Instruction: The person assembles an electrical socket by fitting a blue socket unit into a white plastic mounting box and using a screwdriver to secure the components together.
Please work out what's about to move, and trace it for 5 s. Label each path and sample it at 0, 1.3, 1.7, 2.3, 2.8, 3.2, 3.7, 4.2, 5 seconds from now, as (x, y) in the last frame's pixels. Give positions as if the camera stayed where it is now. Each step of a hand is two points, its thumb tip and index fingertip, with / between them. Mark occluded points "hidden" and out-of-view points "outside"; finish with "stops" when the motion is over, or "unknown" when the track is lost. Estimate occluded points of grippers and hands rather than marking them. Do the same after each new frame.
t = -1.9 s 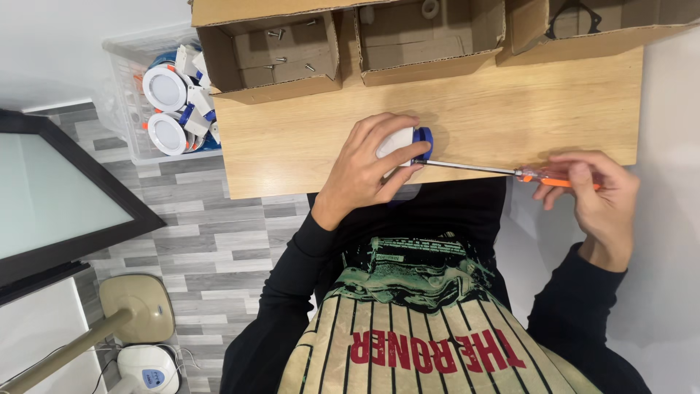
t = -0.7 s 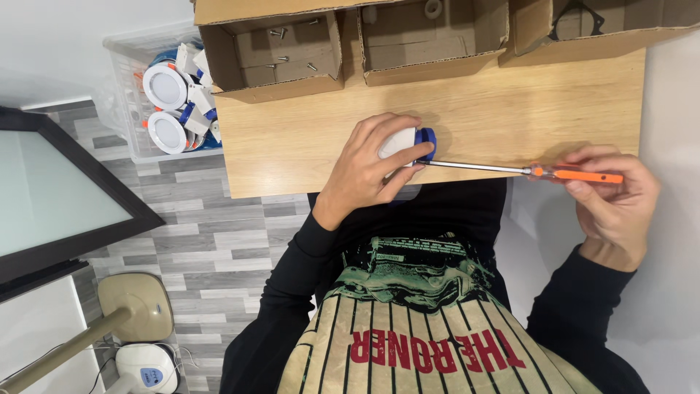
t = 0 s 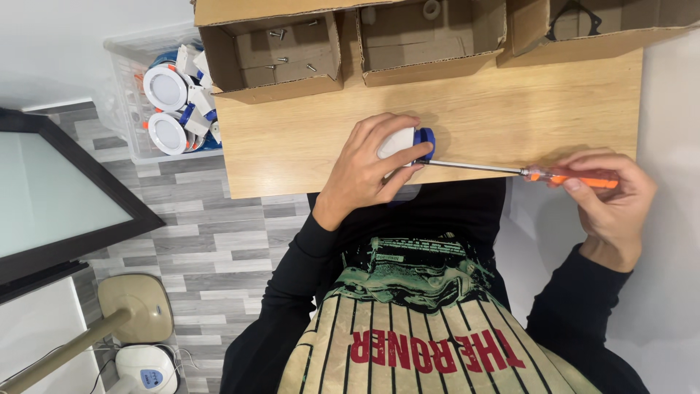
orange-handled screwdriver: (525, 172) (522, 172) (527, 168) (524, 173) (524, 167) (526, 170) (537, 170) (543, 167) (544, 158)
left hand: (421, 162)/(429, 147) (423, 163)/(431, 147) (419, 161)/(430, 145) (410, 161)/(430, 145) (411, 160)/(430, 146) (414, 160)/(431, 148) (422, 158)/(424, 147) (394, 144)/(387, 141) (404, 155)/(388, 124)
right hand: (565, 181)/(576, 167) (579, 152)/(561, 167) (565, 178)/(582, 165) (571, 160)/(568, 161) (575, 178)/(573, 155) (568, 175)/(577, 164) (582, 184)/(599, 179) (593, 185)/(611, 180) (595, 177)/(607, 173)

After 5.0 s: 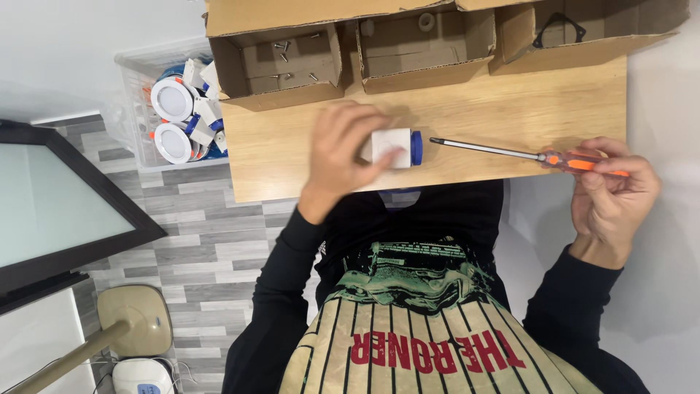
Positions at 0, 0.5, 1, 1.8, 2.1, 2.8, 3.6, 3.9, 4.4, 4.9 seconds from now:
orange-handled screwdriver: (538, 158) (536, 163) (531, 162) (520, 165) (520, 165) (515, 174) (516, 171) stops
left hand: (403, 153)/(388, 124) (427, 163)/(409, 129) (424, 164)/(418, 143) (422, 163)/(424, 143) (419, 163)/(425, 142) (423, 162)/(426, 141) (419, 163)/(425, 143) stops
right hand: (587, 174)/(599, 170) (590, 172)/(605, 167) (584, 165)/(598, 164) (570, 160)/(567, 157) (565, 167)/(566, 157) (559, 168)/(554, 160) (559, 166)/(555, 161) (551, 182)/(569, 164) (557, 167)/(558, 161) (575, 150)/(552, 151)

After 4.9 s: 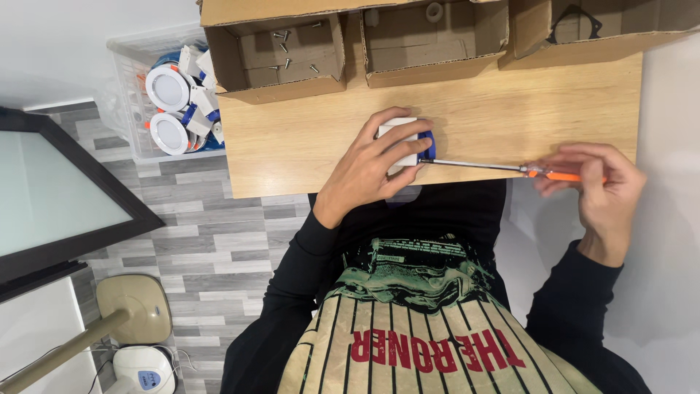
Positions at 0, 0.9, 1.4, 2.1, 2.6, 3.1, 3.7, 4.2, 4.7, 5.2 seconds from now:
orange-handled screwdriver: (522, 169) (523, 171) (529, 166) (530, 168) (526, 173) (529, 172) (528, 175) (544, 177) (536, 106) (503, 115)
small metal screw: (422, 161) (421, 160) (421, 161) (420, 162) (420, 163) (421, 163) (422, 164) (425, 159) (305, 55) hidden
left hand: (420, 160)/(429, 145) (423, 161)/(428, 145) (423, 161)/(426, 144) (418, 162)/(426, 149) (416, 163)/(424, 149) (419, 165)/(425, 151) (420, 164)/(425, 151) (425, 168)/(424, 159) (301, 56)/(294, 63) (426, 189)/(443, 125)
right hand: (585, 153)/(560, 152) (576, 156)/(567, 167) (562, 177)/(586, 160) (569, 179)/(593, 164) (578, 157)/(577, 153) (576, 181)/(586, 174) (569, 177)/(578, 174) (589, 183)/(598, 174) (565, 96)/(574, 88) (512, 115)/(524, 95)

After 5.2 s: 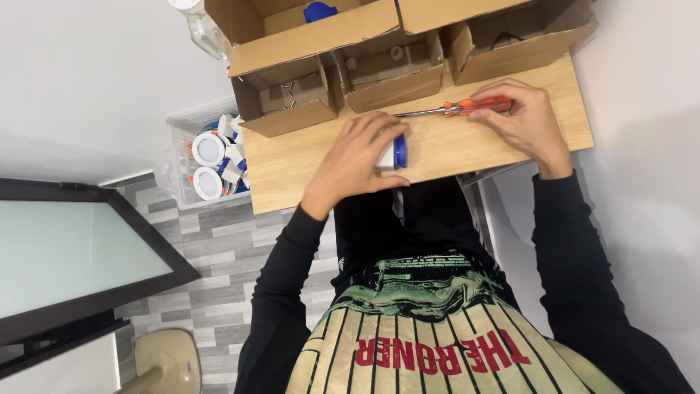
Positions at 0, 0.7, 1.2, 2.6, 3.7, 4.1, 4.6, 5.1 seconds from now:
orange-handled screwdriver: (446, 109) (444, 116) (443, 114) (452, 102) (412, 105) (411, 113) (451, 21) (386, 9)
blue socket unit with flip lid: (400, 151) (391, 149) (389, 147) (477, 80) (220, 23) (170, 44) (230, 28) (234, 9)
left hand: (405, 186)/(408, 128) (404, 174)/(403, 129) (406, 171)/(405, 129) (497, 110)/(501, 57) (107, 18)/outside (51, 43)/(117, 9) (141, 13)/outside outside
right hand: (467, 117)/(472, 99) (463, 121)/(470, 105) (463, 118)/(469, 103) (507, 62)/(506, 61) (428, 115)/(424, 108) (419, 119)/(417, 109) (504, 24)/(482, 23) outside/(441, 9)

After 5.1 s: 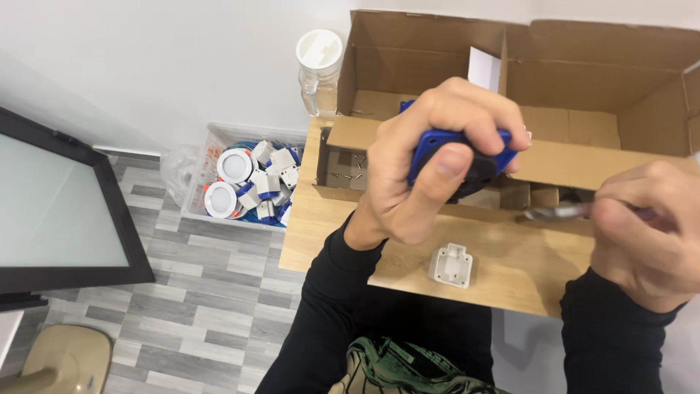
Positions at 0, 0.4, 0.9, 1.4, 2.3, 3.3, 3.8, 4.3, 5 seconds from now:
orange-handled screwdriver: (588, 210) (589, 187) (595, 180) (613, 178) (606, 180) (598, 202) (557, 191) (646, 217) (583, 211)
blue socket unit with flip lid: (465, 161) (473, 153) (474, 150) (485, 150) (478, 141) (489, 163) (480, 152) (447, 153) (477, 172)
left hand: (461, 148)/(498, 149) (482, 135)/(506, 143) (487, 128)/(505, 139) (500, 121)/(514, 137) (504, 109)/(512, 124) (497, 123)/(512, 147) (480, 117)/(494, 134) (437, 112)/(461, 131) (477, 132)/(494, 151)
right hand: (617, 187)/(601, 207) (612, 164)/(544, 177) (594, 161)/(555, 174) (614, 168)/(562, 175) (610, 165)/(552, 169) (598, 191)/(538, 193) (556, 169)/(510, 179) (608, 194)/(607, 221) (548, 196)/(512, 203)

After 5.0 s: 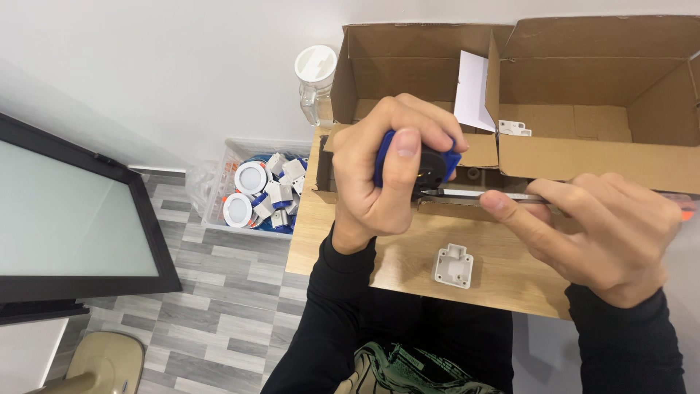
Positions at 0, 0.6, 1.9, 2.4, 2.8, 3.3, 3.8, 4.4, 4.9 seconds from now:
orange-handled screwdriver: (541, 199) (516, 190) (649, 156) (645, 165) (624, 187) (574, 198) (558, 172) (663, 129) (639, 199)
blue socket unit with flip lid: (422, 165) (420, 152) (488, 113) (491, 131) (501, 141) (520, 150) (511, 164) (504, 166) (511, 171)
left hand: (412, 128)/(441, 146) (405, 115)/(434, 133) (494, 160)/(480, 56) (514, 180)/(496, 80) (520, 182)/(523, 92) (500, 193)/(559, 87) (491, 123)/(562, 107) (475, 132)/(561, 102) (483, 163)/(565, 103)
right hand: (523, 189)/(486, 197) (539, 179)/(477, 181) (635, 141)/(627, 119) (627, 159)/(616, 122) (595, 186)/(598, 139) (520, 192)/(556, 127) (615, 201)/(562, 157) (650, 127)/(537, 151) (517, 225)/(554, 137)

